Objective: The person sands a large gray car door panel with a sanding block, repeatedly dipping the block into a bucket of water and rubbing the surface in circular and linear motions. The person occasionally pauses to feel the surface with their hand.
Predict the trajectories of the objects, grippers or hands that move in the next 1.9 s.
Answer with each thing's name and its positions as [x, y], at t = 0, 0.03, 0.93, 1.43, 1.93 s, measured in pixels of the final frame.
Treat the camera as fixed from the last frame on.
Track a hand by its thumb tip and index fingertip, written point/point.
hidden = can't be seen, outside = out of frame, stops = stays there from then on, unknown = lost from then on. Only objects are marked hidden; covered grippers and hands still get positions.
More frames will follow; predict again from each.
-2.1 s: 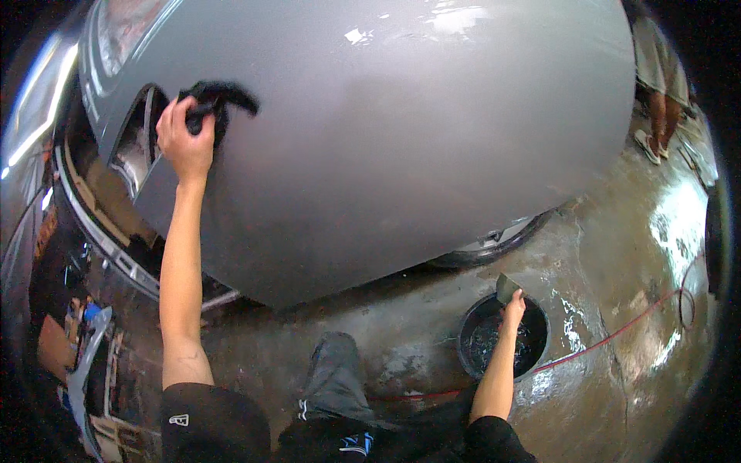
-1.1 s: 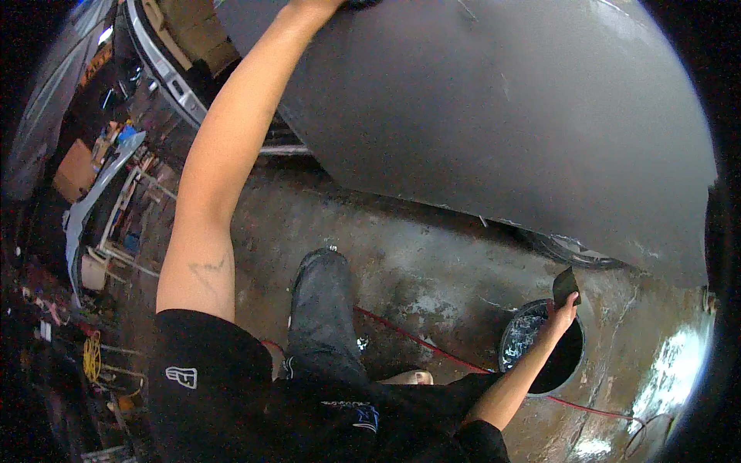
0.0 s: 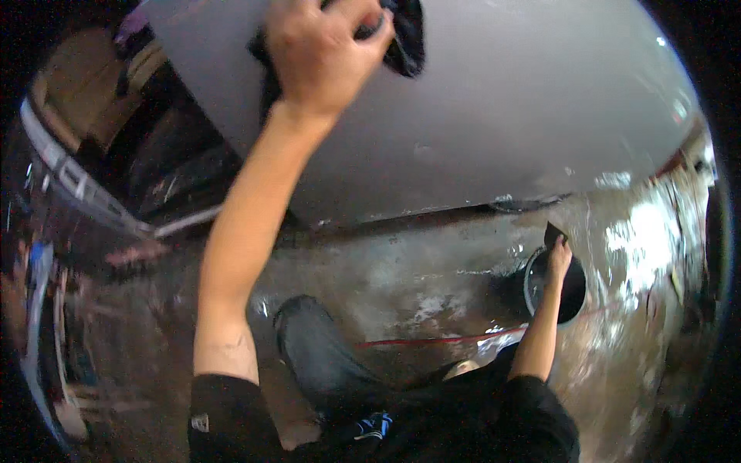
dark cloth rag: [376, 35] [367, 23] [383, 198] [467, 304] hidden
dark green sanding block: [553, 235] [552, 239] [451, 299] [444, 311] hidden
left hand: [379, 17]/[352, 24] outside [409, 230]/[416, 230] [451, 297]/[462, 292] [464, 201]/[494, 194]
right hand: [552, 236]/[549, 240] [554, 243]/[551, 247] [452, 307]/[458, 301] [443, 309]/[438, 309] [453, 298]/[453, 306]

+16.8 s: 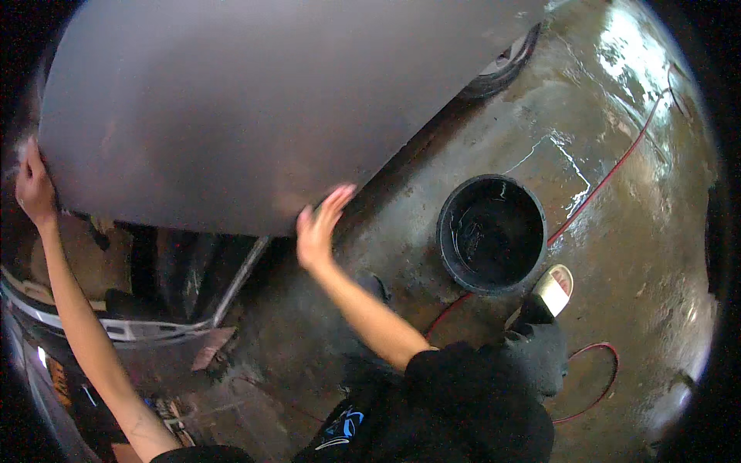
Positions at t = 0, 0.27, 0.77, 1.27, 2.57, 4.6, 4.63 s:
dark green sanding block: hidden [456, 96] [457, 74] [366, 177] [177, 114] outside outside
right hand: [324, 185]/[362, 169] [448, 87]/[466, 88] [451, 63]/[471, 66] [368, 158]/[344, 159] [198, 189]/[163, 111] [332, 3]/outside outside

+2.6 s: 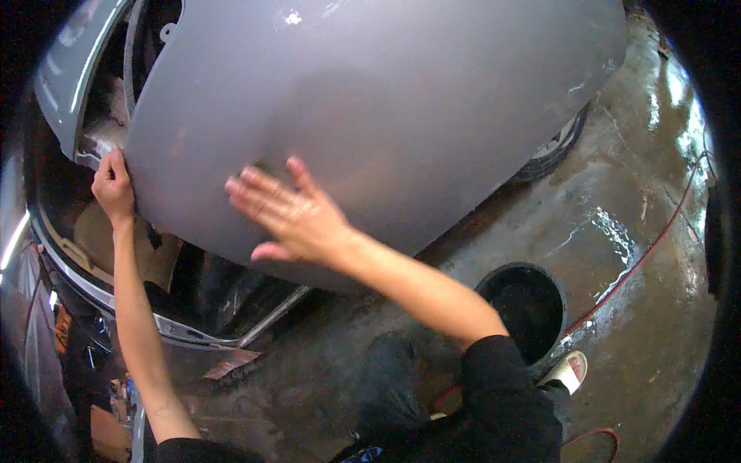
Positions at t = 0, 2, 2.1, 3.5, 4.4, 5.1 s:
dark green sanding block: [259, 174] [452, 75] [486, 82] [505, 313] [494, 299] [518, 310]
left hand: [114, 149]/[118, 150] [119, 152]/[120, 151] [120, 150]/[122, 149] [193, 53]/[179, 22] [342, 209]/[360, 173] [191, 136]/[170, 106]
right hand: [266, 241]/[249, 170] [399, 99]/[440, 64] [444, 94]/[480, 71] [503, 305]/[510, 305] [503, 291]/[504, 287] [533, 316]/[529, 312]

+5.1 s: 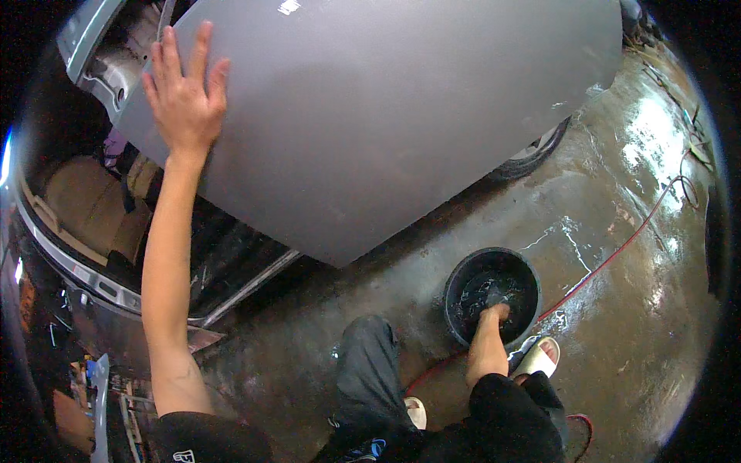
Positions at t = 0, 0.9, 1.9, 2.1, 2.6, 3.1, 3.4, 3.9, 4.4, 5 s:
dark green sanding block: [496, 300] [501, 239] [472, 178] [465, 80] hidden hidden hidden [365, 122] [305, 157] [220, 108]
left hand: [232, 62]/[223, 24] [385, 56]/[403, 20] [350, 127]/[364, 81] [406, 191]/[437, 167] outside [184, 42]/[183, 6] [190, 31]/[188, 4] [180, 34]/[176, 12] [208, 12]/outside outside
right hand: [510, 307]/[506, 303] [514, 240]/[514, 232] [495, 174]/[482, 159] [504, 94]/[487, 78] [527, 201]/[528, 200] [405, 113]/[428, 78] [323, 116]/[339, 71] [345, 162]/[363, 120] [281, 175]/[276, 132] [225, 164]/[206, 127]

